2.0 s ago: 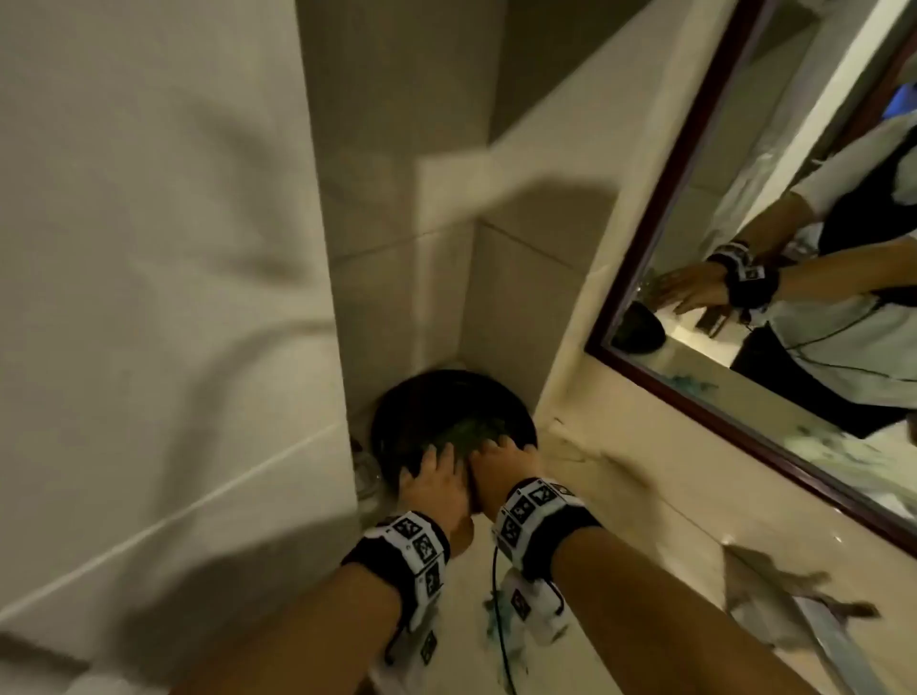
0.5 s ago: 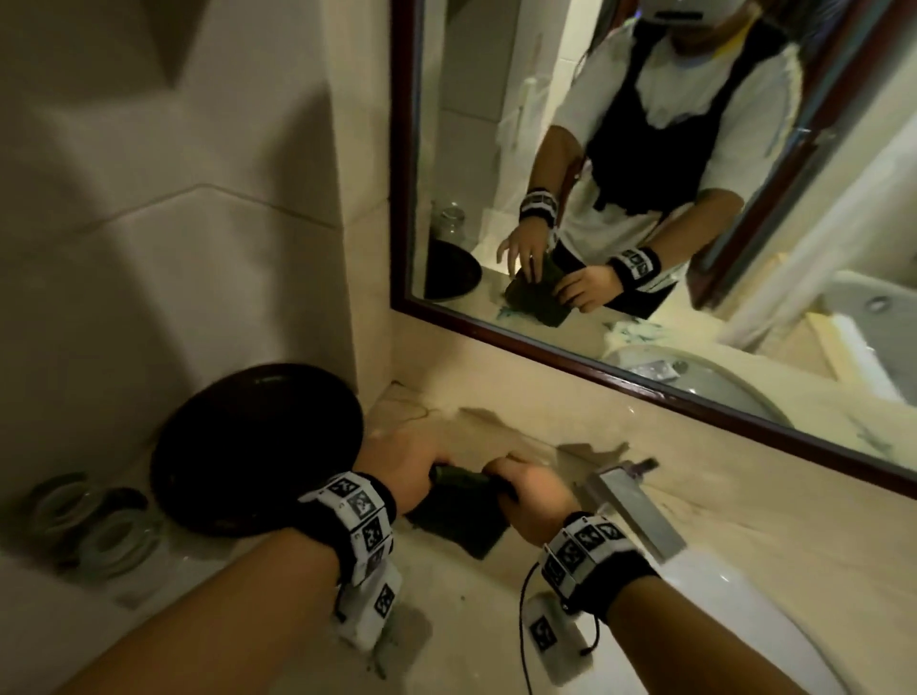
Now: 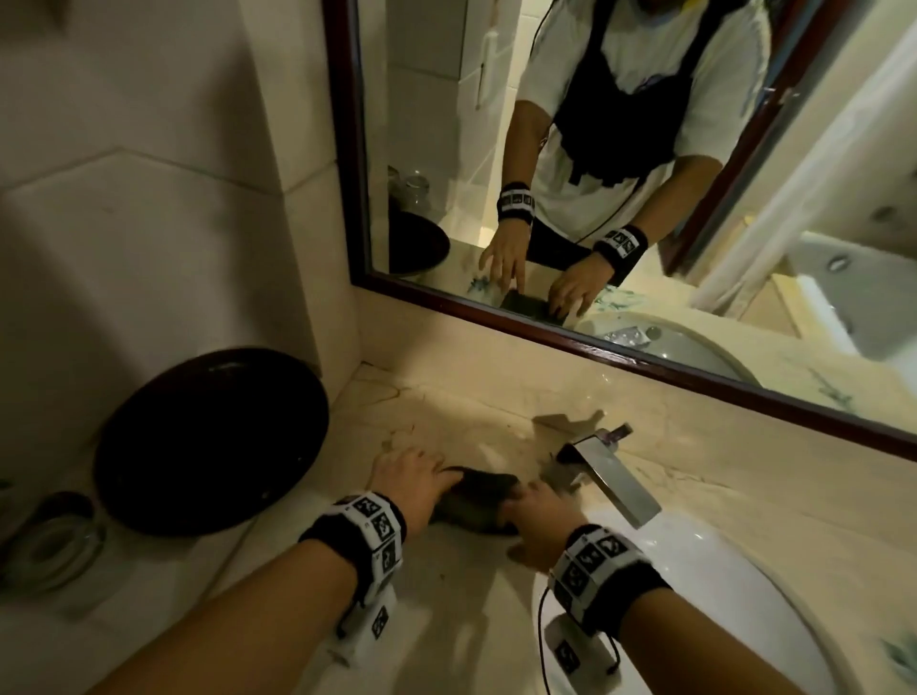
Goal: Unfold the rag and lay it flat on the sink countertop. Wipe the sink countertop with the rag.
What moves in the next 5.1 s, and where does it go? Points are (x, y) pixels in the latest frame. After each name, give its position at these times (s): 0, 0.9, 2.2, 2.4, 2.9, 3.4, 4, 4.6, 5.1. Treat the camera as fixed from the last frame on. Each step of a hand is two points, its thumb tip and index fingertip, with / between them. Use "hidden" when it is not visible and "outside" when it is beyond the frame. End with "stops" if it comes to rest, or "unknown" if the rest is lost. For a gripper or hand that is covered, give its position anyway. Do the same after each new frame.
dark green rag: (474, 500) (464, 524) (496, 483) (502, 471) (438, 483) (514, 445) (411, 485) (502, 436) (428, 454)
left hand: (442, 509)/(461, 471) (439, 513)/(448, 492) (377, 510)/(365, 461) (381, 499)/(366, 454) (375, 497)/(362, 464) (373, 497)/(362, 462) (364, 503)/(355, 459) (374, 493)/(376, 434) (369, 456)/(374, 399)
right hand: (509, 537)/(500, 514) (485, 523)/(488, 502) (472, 503)/(499, 459) (479, 478)/(504, 446) (432, 491)/(409, 473) (472, 447)/(500, 425) (398, 507)/(372, 499) (460, 448)/(484, 423) (395, 484)/(391, 456)

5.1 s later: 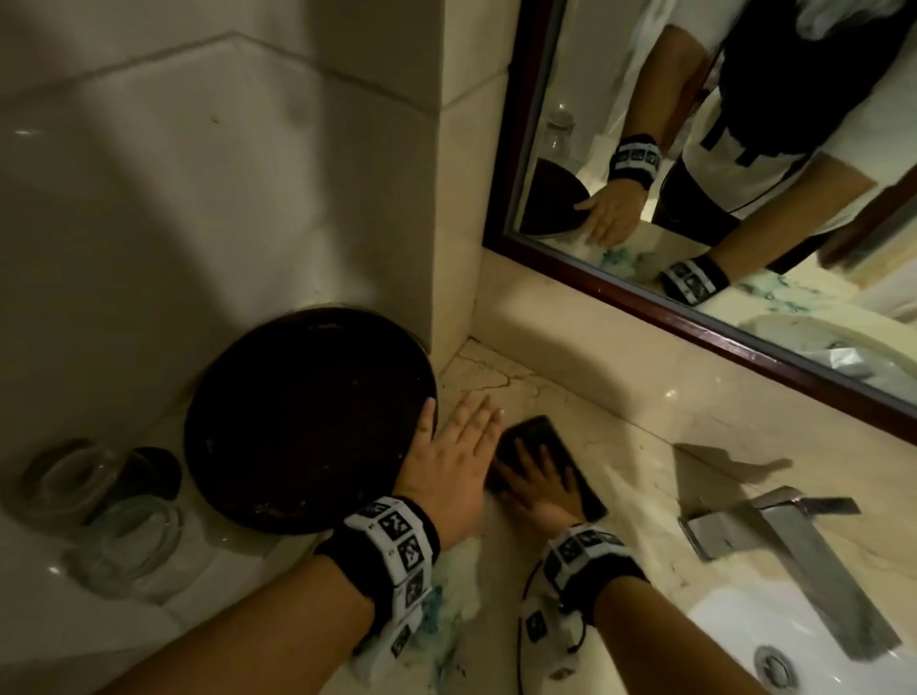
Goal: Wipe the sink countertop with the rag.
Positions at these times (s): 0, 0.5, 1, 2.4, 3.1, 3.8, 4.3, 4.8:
dark green rag: (542, 466) (581, 439) (576, 441) (467, 481) (589, 467) (493, 498) (640, 513) (483, 541)
left hand: (483, 470)/(499, 401) (444, 468)/(436, 393) (433, 456)/(436, 388) (435, 457)/(436, 396) (423, 487)/(415, 421) (402, 509)/(391, 442) (431, 512)/(422, 445) (428, 516)/(417, 450)
right hand: (498, 495)/(495, 458) (532, 449)/(558, 420) (561, 445)/(566, 427) (467, 513)/(439, 502) (532, 477)/(554, 437) (505, 497)/(473, 477) (591, 528)/(628, 486) (485, 558)/(452, 522)

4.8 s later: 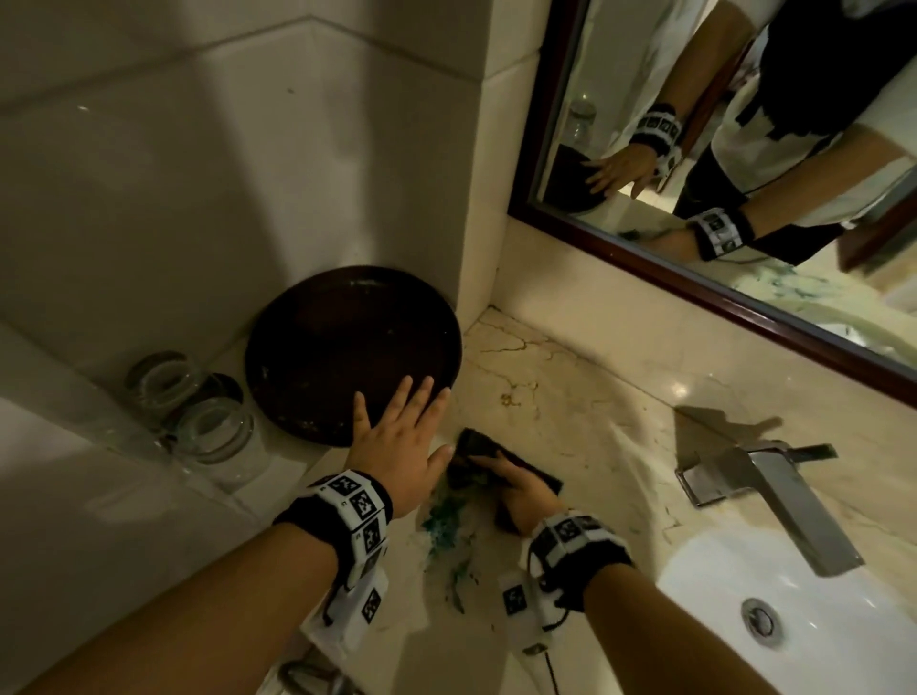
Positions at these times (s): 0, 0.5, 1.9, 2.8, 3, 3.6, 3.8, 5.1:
dark green rag: (497, 473) (624, 460) (479, 452) (495, 432) (438, 455) (390, 529) (420, 476) (629, 480)
left hand: (453, 438)/(445, 385) (453, 448)/(445, 392) (391, 466)/(376, 407) (379, 470)/(365, 412) (374, 466)/(362, 410) (379, 485)/(372, 421) (374, 502)/(373, 423) (486, 507)/(503, 443)
right hand: (499, 486)/(471, 456) (594, 476)/(603, 439) (441, 479)/(438, 447) (465, 451)/(460, 428) (397, 476)/(403, 430) (397, 539)/(367, 539) (456, 477)/(421, 476) (628, 501)/(623, 457)

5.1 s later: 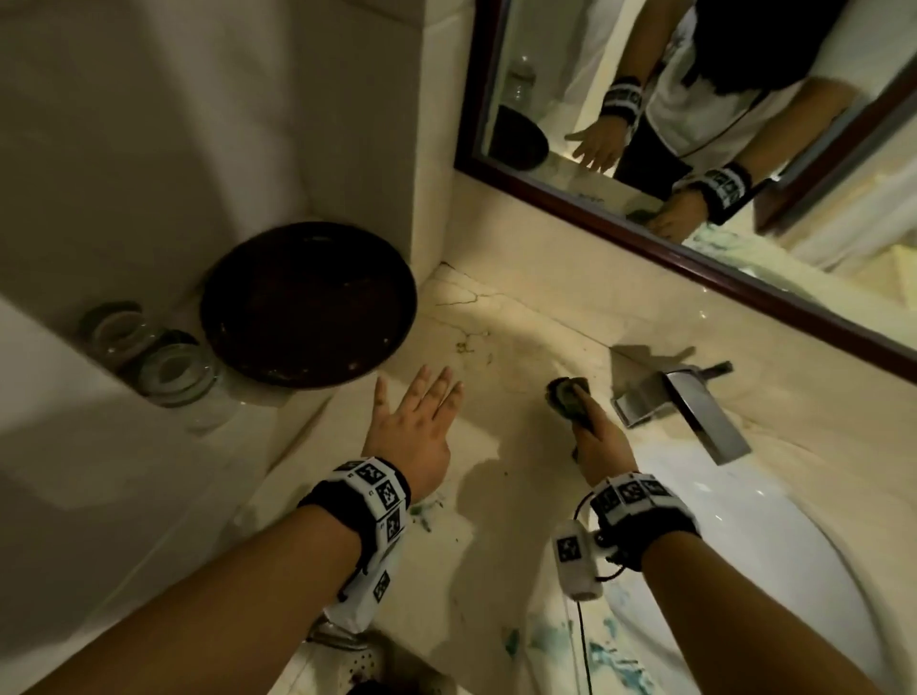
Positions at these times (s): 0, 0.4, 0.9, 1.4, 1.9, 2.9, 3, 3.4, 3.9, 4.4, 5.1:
dark green rag: (570, 404) (546, 448) (451, 495) (539, 469) (477, 463) (487, 462) (459, 465) (386, 526) (468, 466) (367, 512) (371, 489)
left hand: (447, 433)/(460, 375) (456, 448)/(453, 387) (426, 453)/(423, 391) (413, 457)/(415, 400) (400, 461)/(402, 406) (352, 451)/(337, 386) (342, 448)/(325, 384) (332, 462)/(322, 398) (319, 471)/(316, 403) (329, 475)/(323, 412) (313, 495)/(315, 424)
right hand: (570, 421)/(565, 385) (495, 466)/(518, 427) (449, 497)/(438, 483) (520, 478)/(551, 431) (450, 480)/(461, 441) (449, 467)/(467, 433) (421, 473)/(436, 436) (360, 532)/(351, 519) (438, 469)/(444, 441) (317, 558)/(309, 509) (294, 527)/(317, 477)

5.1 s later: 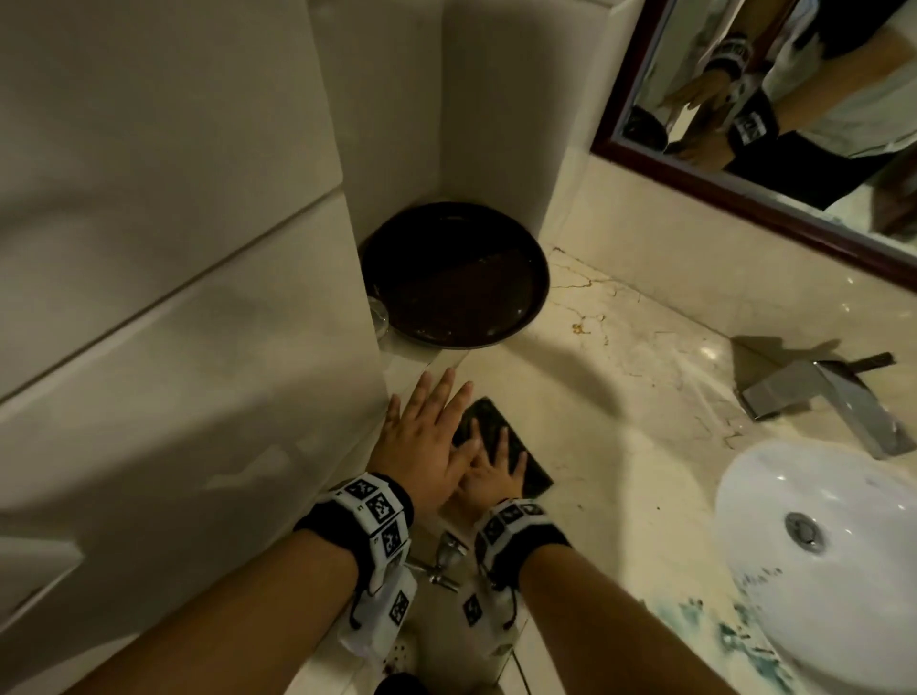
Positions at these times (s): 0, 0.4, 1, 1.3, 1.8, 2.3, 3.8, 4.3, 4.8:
dark green rag: (499, 450) (489, 478) (634, 556) (653, 517) (494, 439) (481, 490) (708, 631) (700, 567) (694, 556)
left hand: (478, 436)/(471, 377) (480, 442)/(477, 383) (543, 485)/(537, 427) (526, 488)/(516, 429) (438, 487)/(424, 425) (448, 507)/(435, 442) (616, 571)/(626, 521) (617, 562)/(619, 508) (595, 539)/(607, 481)
right hand: (431, 475)/(447, 435) (401, 489)/(438, 431) (598, 548)/(610, 506) (660, 523)/(660, 493) (463, 432)/(463, 404) (454, 506)/(424, 481) (664, 623)/(665, 575) (675, 572)/(684, 523) (659, 543)/(670, 505)

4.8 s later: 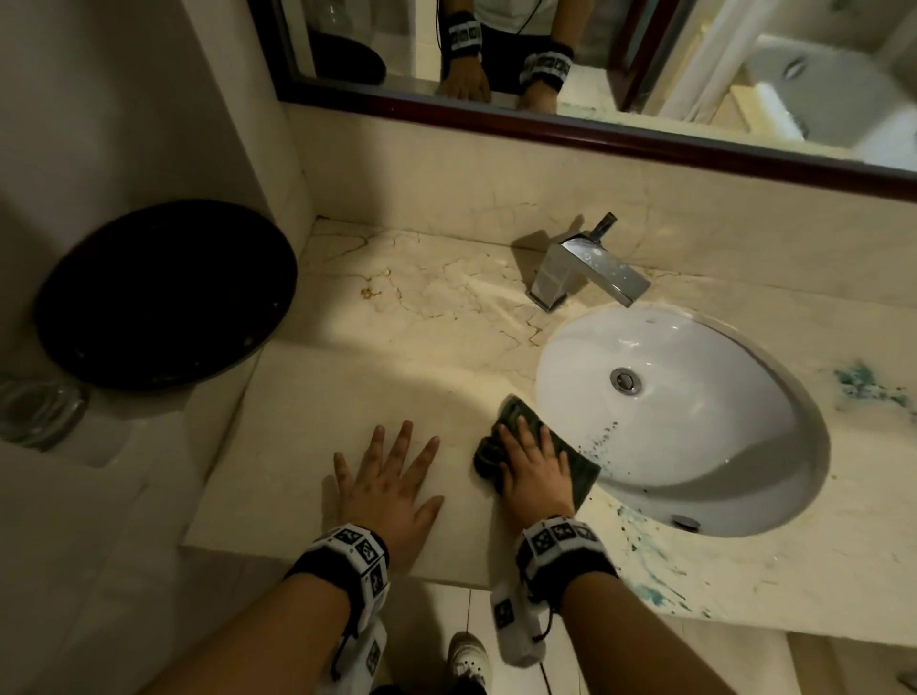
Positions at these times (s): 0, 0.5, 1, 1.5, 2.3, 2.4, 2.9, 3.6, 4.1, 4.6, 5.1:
dark green rag: (533, 457) (541, 435) (578, 483) (593, 524) (646, 523) (644, 515) (603, 562) (727, 491) (708, 556) (711, 571) (717, 579)
left hand: (441, 493)/(431, 433) (459, 482)/(454, 425) (473, 494)/(471, 440) (523, 522)/(517, 459) (564, 542)/(562, 483) (566, 547)/(562, 486) (566, 544)/(559, 485) (576, 552)/(574, 493) (603, 557)/(595, 493) (602, 559)/(602, 503) (644, 558)/(640, 504)
right hand: (503, 462)/(502, 421) (538, 457)/(534, 408) (562, 499)/(554, 450) (588, 557)/(572, 500) (641, 543)/(616, 500) (660, 526)/(634, 485) (603, 630)/(571, 573) (743, 505)/(734, 468) (712, 571)/(729, 524) (675, 564)/(730, 502) (660, 576)/(704, 555)

